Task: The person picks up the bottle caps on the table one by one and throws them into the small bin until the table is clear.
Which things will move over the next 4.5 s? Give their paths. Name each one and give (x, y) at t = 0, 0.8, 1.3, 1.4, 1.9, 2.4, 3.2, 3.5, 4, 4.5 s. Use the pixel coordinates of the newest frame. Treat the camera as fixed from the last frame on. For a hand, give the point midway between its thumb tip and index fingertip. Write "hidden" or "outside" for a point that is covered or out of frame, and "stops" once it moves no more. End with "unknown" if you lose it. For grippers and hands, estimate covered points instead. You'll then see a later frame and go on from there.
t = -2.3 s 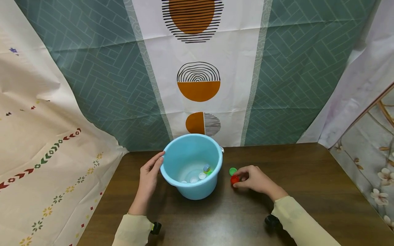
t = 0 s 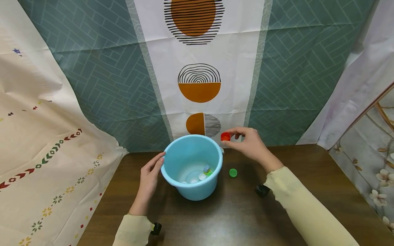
red bottle cap: (225, 137) (204, 138) (192, 142) (190, 143) (199, 164) stops
right hand: (223, 139) (200, 140) (189, 144) (187, 145) (183, 143) (195, 138) (237, 152) (239, 161) (232, 172) (230, 174)

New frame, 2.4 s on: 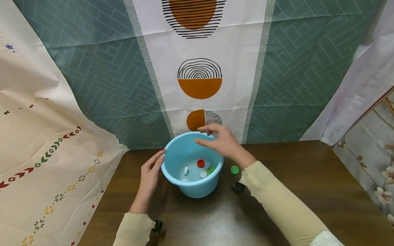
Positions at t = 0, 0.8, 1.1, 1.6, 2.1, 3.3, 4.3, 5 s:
green bottle cap: (235, 169) (235, 169) (235, 169) (235, 169) (235, 169) (247, 167) (257, 150) (247, 142)
right hand: (196, 136) (239, 149) (240, 159) (234, 170) (232, 172) (243, 170) (253, 152) (244, 143)

